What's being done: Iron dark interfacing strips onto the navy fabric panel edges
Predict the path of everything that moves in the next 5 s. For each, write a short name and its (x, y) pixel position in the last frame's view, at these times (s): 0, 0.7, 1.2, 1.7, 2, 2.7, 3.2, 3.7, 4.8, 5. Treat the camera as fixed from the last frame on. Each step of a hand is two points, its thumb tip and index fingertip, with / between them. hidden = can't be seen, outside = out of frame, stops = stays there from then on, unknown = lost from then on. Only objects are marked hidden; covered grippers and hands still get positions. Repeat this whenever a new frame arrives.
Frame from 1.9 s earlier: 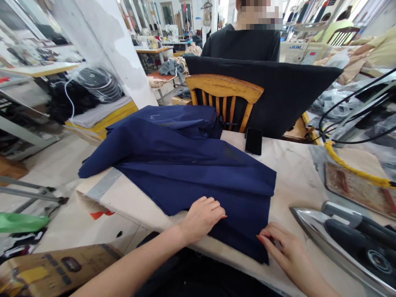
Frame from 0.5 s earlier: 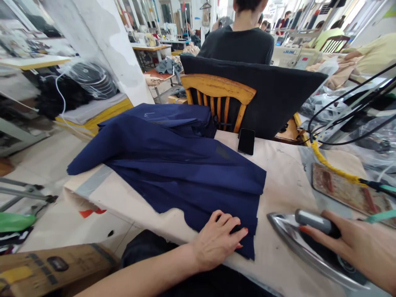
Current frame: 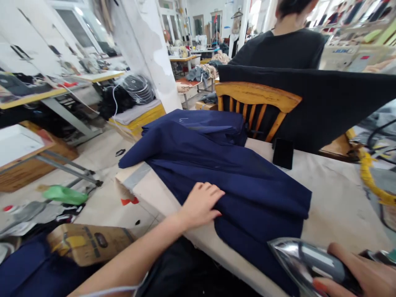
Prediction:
steam iron: (329, 270) (252, 233) (241, 225) (305, 265) (302, 263) (384, 295) outside stops
navy fabric panel: (213, 181) (208, 174) (206, 169) (210, 175) stops
left hand: (224, 215)/(228, 198) (204, 203)/(198, 199) (203, 200)/(199, 194) (205, 198)/(201, 193) (205, 197)/(202, 192) (251, 229)/(257, 216) (255, 229)/(253, 218) (255, 232)/(256, 237) (210, 210)/(216, 210) (206, 211)/(215, 209)

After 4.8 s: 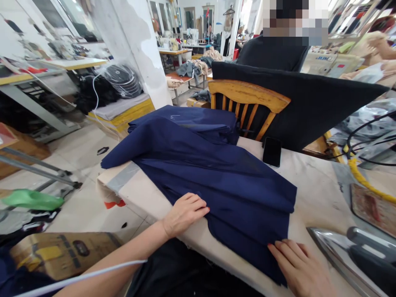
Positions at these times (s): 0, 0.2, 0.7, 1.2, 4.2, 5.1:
steam iron: (360, 264) (360, 264) (360, 264) (360, 264) (274, 245) (268, 243)
left hand: (204, 211)/(211, 210) (200, 212)/(209, 209) (213, 166)/(215, 165) (227, 214)/(234, 216) (200, 202)/(198, 194) (200, 204)/(197, 189)
right hand: (285, 259)/(268, 248) (285, 257)/(273, 247) (275, 176)/(279, 180) (268, 261)/(271, 262) (266, 241)/(281, 235) (267, 238)/(274, 234)

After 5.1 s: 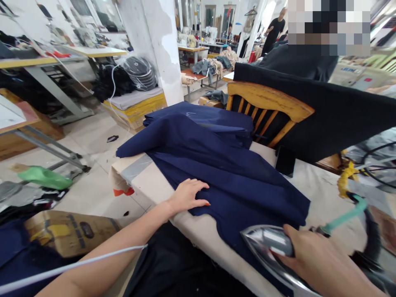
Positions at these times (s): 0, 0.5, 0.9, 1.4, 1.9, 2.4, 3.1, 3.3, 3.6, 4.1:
steam iron: (280, 253) outside outside stops
navy fabric panel: (217, 173) (218, 176) (221, 175) (217, 175) (221, 178) (223, 180) (224, 179) (222, 178) (222, 176) (225, 178)
left hand: (211, 204)/(209, 189) (215, 206)/(219, 202) (220, 206)/(221, 204) (227, 172)/(227, 168) (247, 255)/(253, 252) (254, 250)/(251, 251) (262, 239)/(252, 237) (266, 227)/(254, 224) (268, 230)/(269, 227) (271, 247)/(269, 248)
right hand: (279, 248)/(287, 245) (362, 280)/(365, 262) (303, 240)/(300, 236) (294, 192)/(298, 193) (277, 279)/(273, 277) (281, 267)/(283, 283) (289, 267)/(290, 274) (297, 253)/(302, 265) (292, 247)/(302, 261) (297, 268)/(307, 283)

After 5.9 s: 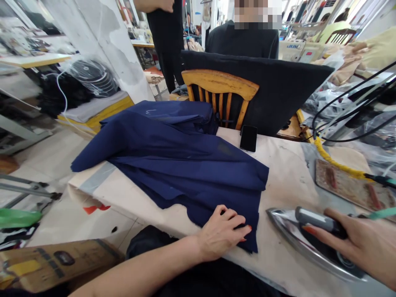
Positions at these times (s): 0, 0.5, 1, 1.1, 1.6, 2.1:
steam iron: (321, 241) (266, 226) (215, 212) (203, 207) (238, 221) (307, 231)
left hand: (245, 238)/(250, 228) (174, 194)/(181, 192) (173, 197)/(174, 186) (170, 191)/(173, 181) (175, 195)/(173, 176) (174, 196)/(180, 194)

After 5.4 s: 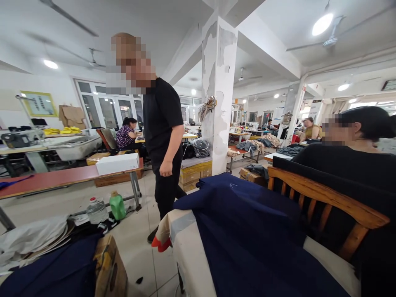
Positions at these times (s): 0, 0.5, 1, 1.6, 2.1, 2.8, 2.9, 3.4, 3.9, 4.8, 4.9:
navy fabric panel: (254, 239) (255, 232) (261, 271) (255, 266) (252, 261) (251, 259) (252, 261) (268, 283) (271, 272) (258, 256) (257, 255)

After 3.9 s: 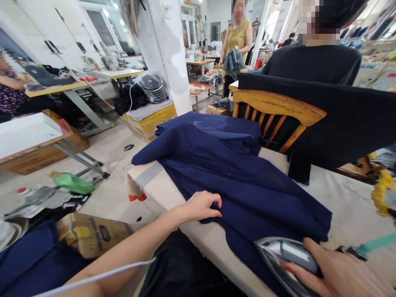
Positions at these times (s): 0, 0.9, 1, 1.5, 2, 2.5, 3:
steam iron: hidden (272, 254) (299, 274) (326, 287) (319, 283) outside outside
navy fabric panel: (232, 183) (222, 177) (222, 176) (222, 180) (227, 182) (216, 180) (220, 182)
left hand: (220, 216)/(219, 207) (214, 225)/(221, 217) (214, 222)/(222, 217) (215, 220)/(223, 216) (222, 219)/(222, 217) (266, 242)/(268, 229) (269, 250)/(272, 252)

